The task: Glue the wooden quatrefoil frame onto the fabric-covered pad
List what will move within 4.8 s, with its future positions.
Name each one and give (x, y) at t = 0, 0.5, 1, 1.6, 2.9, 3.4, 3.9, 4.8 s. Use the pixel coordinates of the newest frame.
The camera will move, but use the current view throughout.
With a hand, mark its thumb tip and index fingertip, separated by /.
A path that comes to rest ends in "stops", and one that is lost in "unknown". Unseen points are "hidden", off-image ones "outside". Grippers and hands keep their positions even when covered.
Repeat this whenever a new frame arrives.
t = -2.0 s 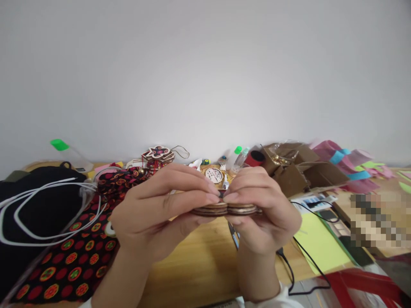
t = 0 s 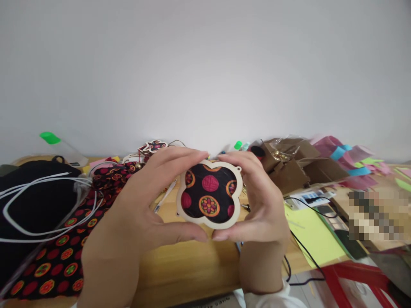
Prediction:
wooden quatrefoil frame with patterned fabric pad: (209, 194) (214, 185) (220, 182) (219, 179) (234, 190) (234, 189) (235, 186) (226, 186)
left hand: (214, 238)/(215, 156) (212, 220)/(209, 150) (215, 204)/(214, 147) unknown
right hand: (208, 244)/(218, 160) (208, 240)/(232, 145) (223, 233)/(237, 143) (239, 166)/(238, 163) (228, 193)/(234, 183) (235, 195)/(230, 178) (247, 181)/(234, 171) (256, 168)/(233, 158)

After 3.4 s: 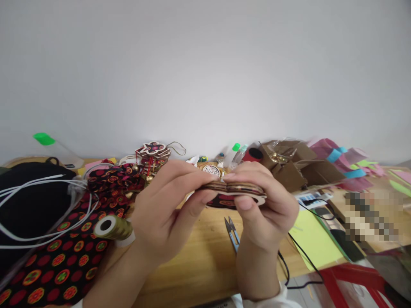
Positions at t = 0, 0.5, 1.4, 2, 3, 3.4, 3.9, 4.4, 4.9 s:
wooden quatrefoil frame with patterned fabric pad: (232, 192) (234, 189) (223, 189) (222, 192) (234, 172) (240, 179) (241, 182) (227, 156) (225, 157)
left hand: (207, 192)/(221, 180) (212, 191)/(223, 178) (194, 165)/(202, 179) (201, 162)/(202, 182) (217, 194)/(208, 153) (222, 209)/(220, 161) (217, 206)/(220, 162) (211, 180)/(206, 145) (204, 170)/(198, 150)
right hand: (234, 198)/(228, 181) (246, 185)/(232, 174) (255, 171)/(231, 160) (254, 186)/(223, 157) (265, 178)/(250, 146) (268, 183)/(253, 150) (267, 183)/(258, 154) (247, 164)/(250, 132) (241, 158)/(234, 147)

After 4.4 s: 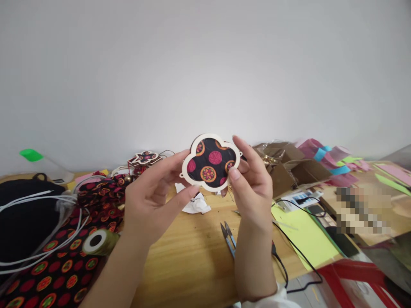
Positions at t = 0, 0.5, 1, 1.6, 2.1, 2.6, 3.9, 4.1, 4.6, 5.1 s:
wooden quatrefoil frame with patterned fabric pad: (211, 163) (210, 164) (219, 181) (224, 189) (220, 193) (218, 192) (222, 201) (222, 195) (216, 201) (219, 205)
left hand: (198, 186)/(189, 154) (191, 177)/(184, 159) (198, 191)/(205, 181) (198, 196)/(208, 189) (203, 201)/(213, 195) (198, 196)/(208, 191) (201, 204)/(213, 199) (201, 198)/(213, 193) (190, 204)/(198, 195) (195, 212)/(201, 201)
right hand: (230, 169)/(232, 139) (225, 163)/(219, 153) (215, 190)/(221, 161) (219, 202)/(225, 186) (215, 203)/(216, 192) (222, 203)/(223, 190) (217, 212)/(214, 197) (222, 206)/(221, 189) (211, 209)/(207, 196) (215, 215)/(210, 201)

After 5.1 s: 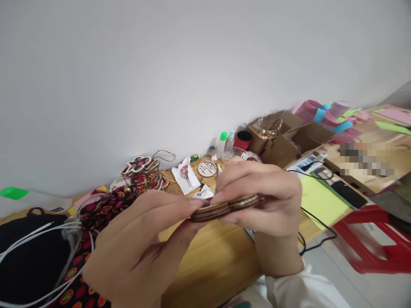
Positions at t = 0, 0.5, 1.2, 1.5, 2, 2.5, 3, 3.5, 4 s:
wooden quatrefoil frame with patterned fabric pad: (225, 207) (223, 199) (219, 195) (214, 194) (212, 192) (210, 183) (204, 183) (200, 176) (192, 174)
left hand: (200, 217)/(202, 210) (205, 206)/(205, 185) (212, 208)/(208, 182) (203, 199)/(209, 194) (199, 191)/(201, 187) (190, 183)/(188, 168) (188, 178)/(186, 176) (180, 171)/(176, 171) (170, 169)/(164, 167)
right hand: (222, 224)/(212, 209) (222, 192)/(220, 184) (218, 185)/(218, 179) (215, 203)/(210, 191) (222, 196)/(213, 182) (220, 187)/(212, 181) (217, 174)/(211, 181) (218, 161)/(207, 178) (214, 162)/(222, 188)

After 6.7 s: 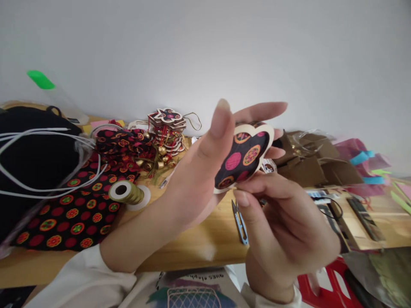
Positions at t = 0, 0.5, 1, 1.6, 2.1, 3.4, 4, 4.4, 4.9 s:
wooden quatrefoil frame with patterned fabric pad: (243, 157) (243, 154) (239, 153) (238, 151) (243, 155) (245, 164) (251, 171) (254, 174) (253, 175)

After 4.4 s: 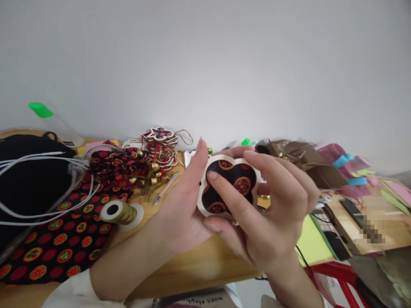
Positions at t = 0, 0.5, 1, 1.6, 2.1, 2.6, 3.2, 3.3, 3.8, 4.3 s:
wooden quatrefoil frame with patterned fabric pad: (229, 186) (227, 187) (229, 189) (221, 176) (223, 178) (229, 181) (230, 182) (229, 181) (224, 183) (227, 185)
left hand: (207, 135)/(256, 141) (208, 135)/(252, 139) (215, 133)/(261, 151) (211, 150)/(233, 144) (211, 147)/(232, 146) (238, 157)/(240, 148) (239, 163)/(241, 149) (232, 156)/(241, 148) (212, 137)/(257, 149) (221, 139)/(266, 158)
right hand: (208, 220)/(212, 177) (221, 218)/(220, 176) (213, 227)/(212, 177) (223, 196)/(222, 167) (225, 196)/(226, 167) (237, 191)/(239, 177) (238, 191)/(241, 179) (236, 191)/(238, 178) (229, 203)/(227, 173) (218, 214)/(220, 172)

